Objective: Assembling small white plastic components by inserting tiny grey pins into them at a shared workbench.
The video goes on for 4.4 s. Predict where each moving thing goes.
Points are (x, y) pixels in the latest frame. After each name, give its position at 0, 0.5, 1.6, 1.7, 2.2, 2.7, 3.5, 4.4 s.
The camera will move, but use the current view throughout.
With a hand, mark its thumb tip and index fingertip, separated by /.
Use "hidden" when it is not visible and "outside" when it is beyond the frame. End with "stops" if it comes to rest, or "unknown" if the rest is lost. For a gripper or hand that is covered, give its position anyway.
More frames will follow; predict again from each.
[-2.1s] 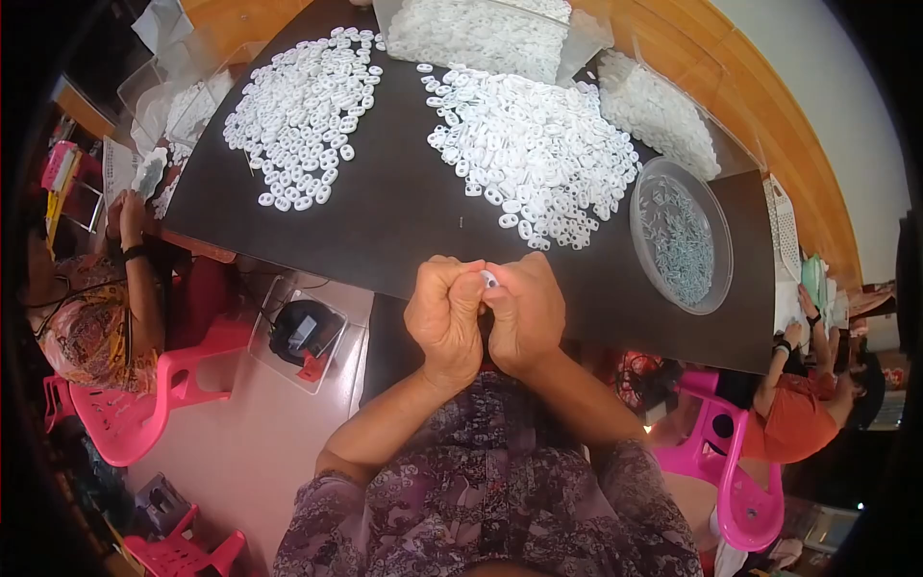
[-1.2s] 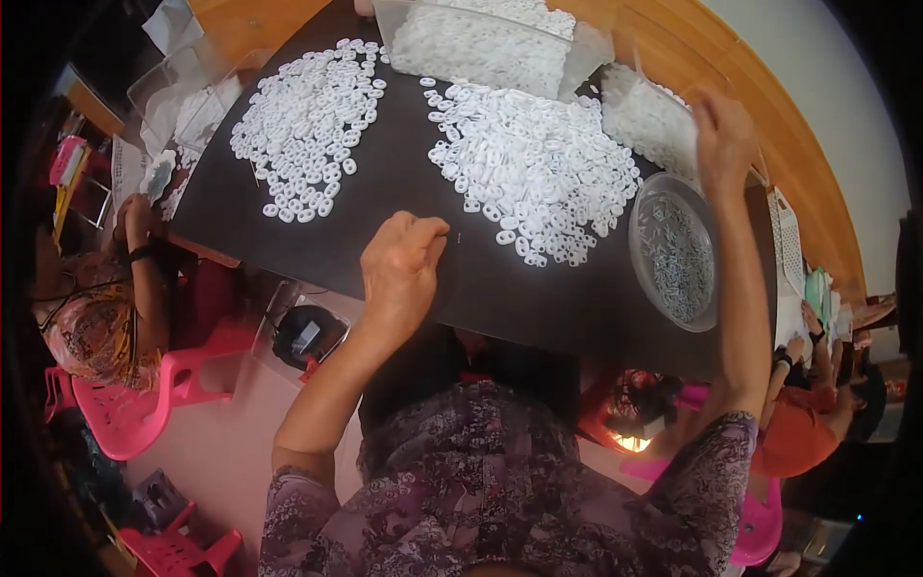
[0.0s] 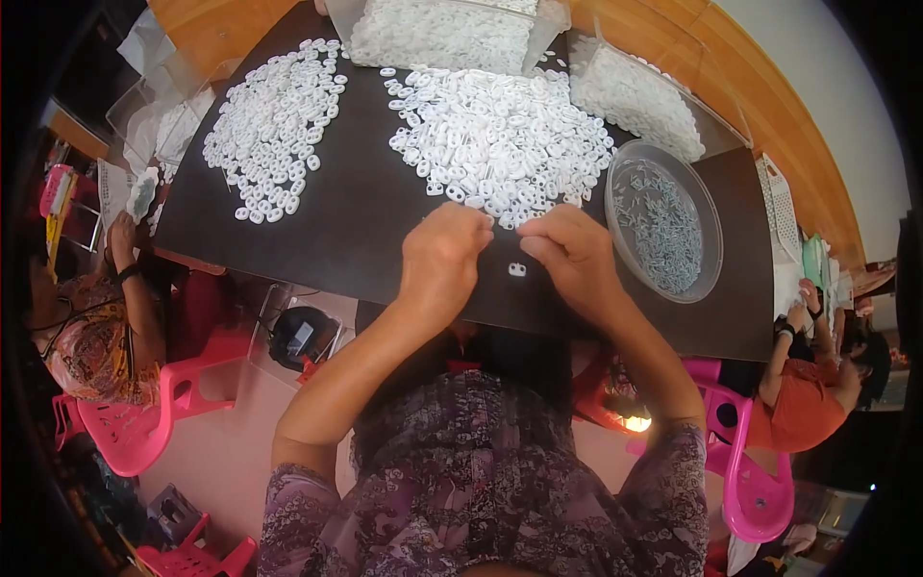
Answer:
small white plastic insert: (487, 219) (455, 238) (383, 263) (385, 262) (409, 260) (416, 267) hidden (411, 260)
left hand: (486, 238)/(480, 234) (457, 243)/(458, 239) (372, 258)/(382, 258) (374, 257)/(384, 257) (400, 255)/(410, 253) (411, 262)/(418, 262) unknown
right hand: (532, 242)/(530, 231) (471, 248)/(468, 249) (432, 218)/(434, 216) (438, 217)/(438, 215) (431, 259)/(432, 252) (432, 262)/(430, 252) (427, 266)/(426, 254) (426, 253)/(424, 252)

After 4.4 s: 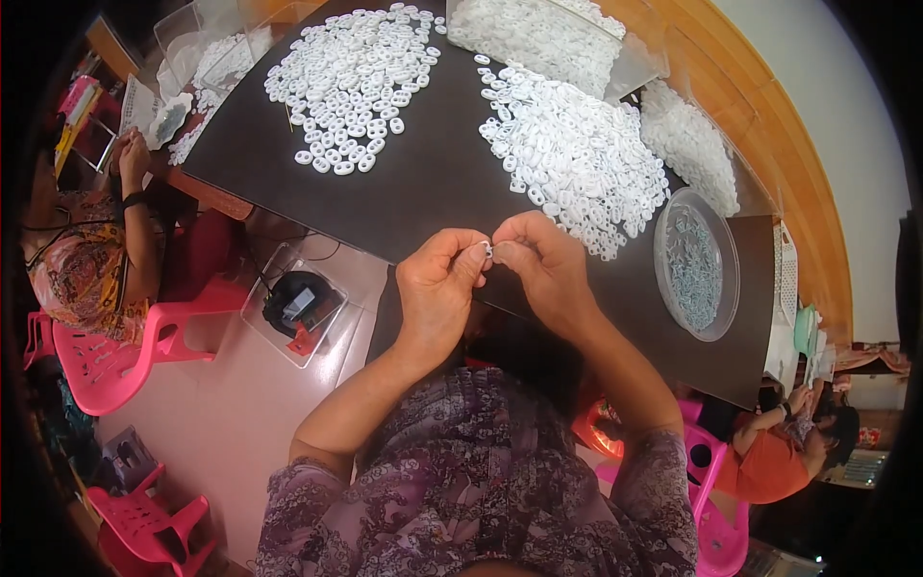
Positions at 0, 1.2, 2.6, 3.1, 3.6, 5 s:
small white plastic insert: (487, 250) (492, 241) hidden hidden (469, 239) (482, 264)
tiny grey metal pin: hidden hidden hidden hidden (477, 233) (493, 258)
white oval two-hole housing: hidden hidden (512, 229) (496, 238) (469, 357) (537, 350)
right hand: (503, 246)/(501, 244) (508, 242)/(502, 237) (533, 235)/(521, 224) (505, 244)/(499, 226) (517, 232)/(515, 228) (531, 362)/(525, 336)

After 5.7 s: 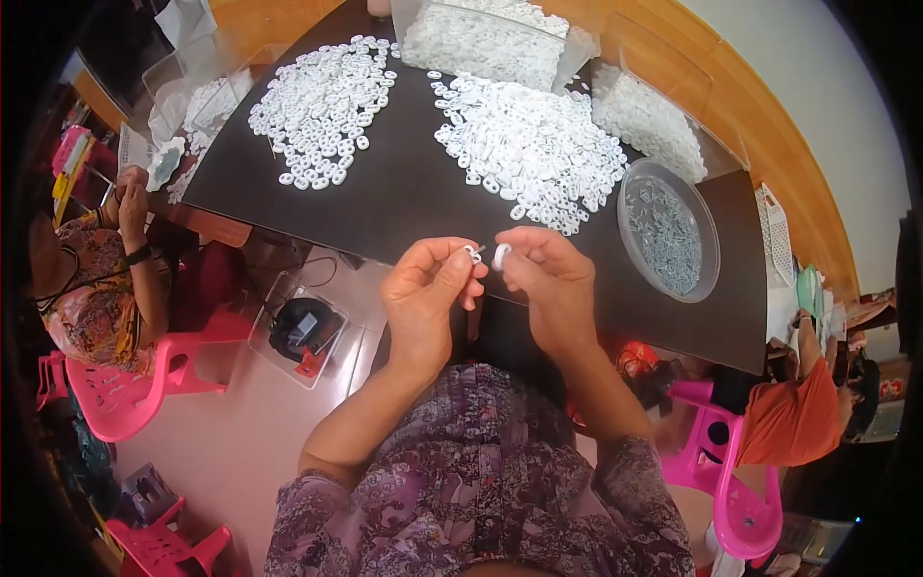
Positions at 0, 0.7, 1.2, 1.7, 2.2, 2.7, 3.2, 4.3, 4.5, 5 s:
small white plastic insert: (473, 255) (482, 247) (491, 244) (481, 241) (477, 242) (483, 246) (485, 246) (472, 247) (477, 249) hidden
tiny grey metal pin: (482, 250) (492, 243) (498, 239) hidden hidden hidden hidden hidden hidden hidden
white oval two-hole housing: (500, 257) (511, 251) (509, 227) (488, 225) (482, 230) (484, 233) (485, 234) (471, 235) (477, 237) (479, 244)
left hand: (464, 252)/(472, 246) (472, 244)/(482, 242) (486, 243)/(489, 233) (478, 241)/(481, 232) (479, 240)/(480, 219) (475, 240)/(478, 221) (475, 242)/(479, 225) (459, 237)/(460, 227) (463, 239)/(467, 225) (467, 247)/(470, 234)
right hand: (509, 261)/(507, 242) (520, 255)/(519, 240) (523, 232)/(522, 221) (502, 234)/(503, 223) (491, 246)/(492, 232) (491, 256)/(496, 230) (493, 250)/(500, 226) (467, 254)/(482, 227) (470, 254)/(488, 228) (473, 255)/(486, 234)

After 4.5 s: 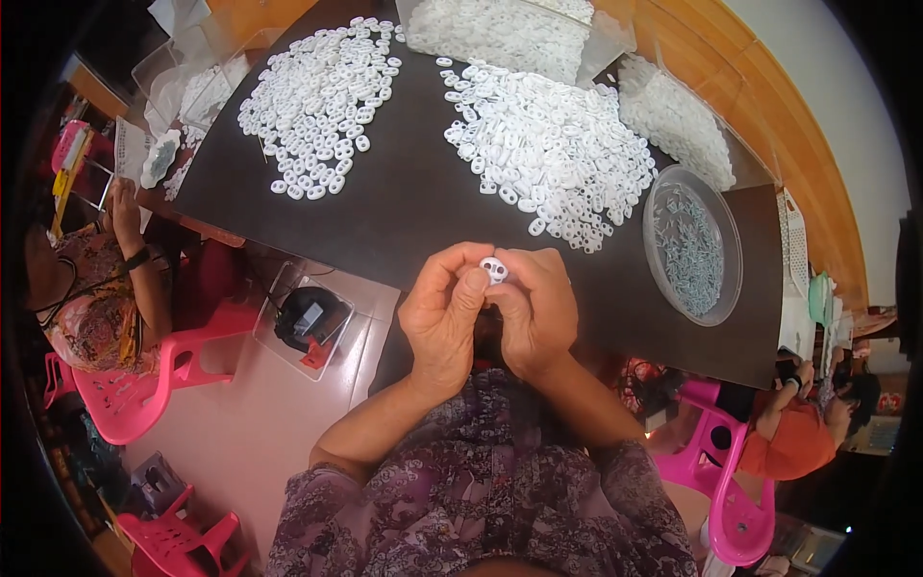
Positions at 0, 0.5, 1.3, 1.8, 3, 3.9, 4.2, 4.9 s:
white oval two-hole housing: (493, 268) (494, 275) (769, 115) hidden hidden hidden hidden hidden
small white plastic insert: (567, 282) (567, 282) (567, 282) hidden (517, 275) (493, 279) (496, 277) (492, 271)
left hand: (477, 269)/(482, 249) (481, 276)/(484, 259) (482, 261)/(484, 236) (555, 294)/(562, 284) (512, 270)/(512, 261) (489, 274)/(492, 274) (490, 270)/(496, 269) (486, 266)/(489, 266)
right hand: (484, 282)/(505, 255) (488, 283)/(503, 262) (763, 133)/(766, 119) (618, 250)/(617, 240) (535, 283)/(533, 270) (526, 207)/(517, 199) (545, 207)/(533, 196) (557, 234)/(544, 221)

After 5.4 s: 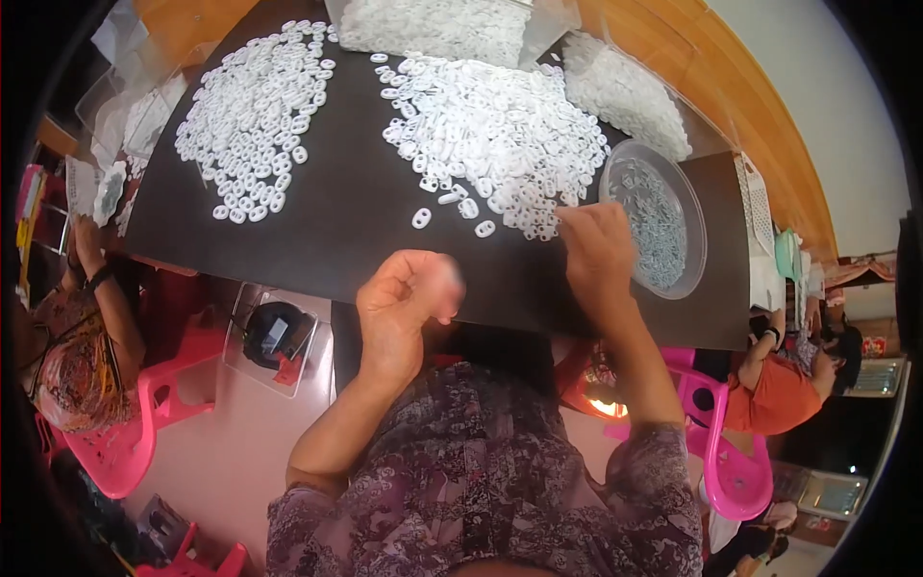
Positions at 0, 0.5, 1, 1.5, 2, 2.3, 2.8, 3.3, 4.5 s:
small white plastic insert: (453, 274) (467, 276) (467, 276) (464, 275) (474, 278) (496, 278) (499, 283) (489, 288) (443, 272)
left hand: (444, 270)/(447, 268) (459, 269)/(461, 268) (461, 268)/(459, 270) (460, 265)/(457, 267) (470, 268)/(470, 267) (490, 271)/(492, 271) (499, 280)/(499, 276) (491, 286)/(494, 282) (446, 273)/(446, 265)
right hand: (565, 227)/(560, 216) (559, 239)/(559, 232) (640, 215)/(641, 209) (624, 228)/(627, 225) (616, 223)/(618, 223) (630, 234)/(634, 232) (525, 284)/(523, 273) (508, 292)/(508, 279) (459, 272)/(461, 267)

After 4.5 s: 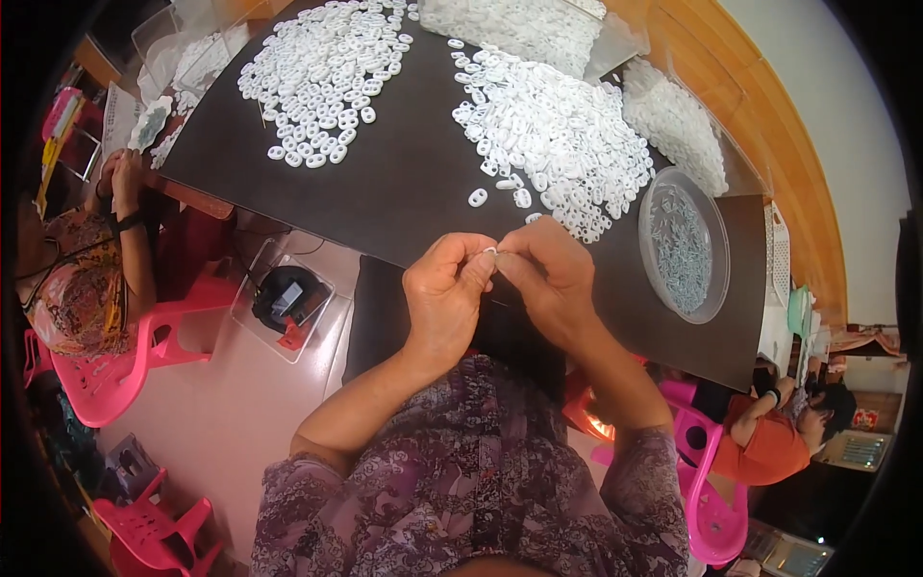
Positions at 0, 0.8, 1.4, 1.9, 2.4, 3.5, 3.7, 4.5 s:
small white plastic insert: (490, 252) (438, 224) (468, 232) (479, 238) (478, 242) (478, 238) (482, 239) (496, 252)
tiny grey metal pin: hidden (448, 219) (478, 224) (487, 231) (486, 234) hidden hidden hidden
white oval two-hole housing: (477, 198) (484, 206) (490, 214) (495, 219) (493, 223) (485, 230) (487, 231) (498, 240)
left hand: (494, 254)/(494, 248) (435, 223)/(441, 217) (466, 232)/(472, 217) (478, 238)/(482, 226) (477, 241)/(480, 228) (484, 241)/(483, 212) (486, 238)/(488, 213) (487, 245)/(493, 224)
right hand: (506, 255)/(510, 251) (493, 204)/(478, 192) (500, 210)/(488, 204) (508, 219)/(495, 210) (507, 222)/(496, 212) (505, 235)/(496, 221) (504, 239)/(498, 220) (504, 256)/(507, 228)

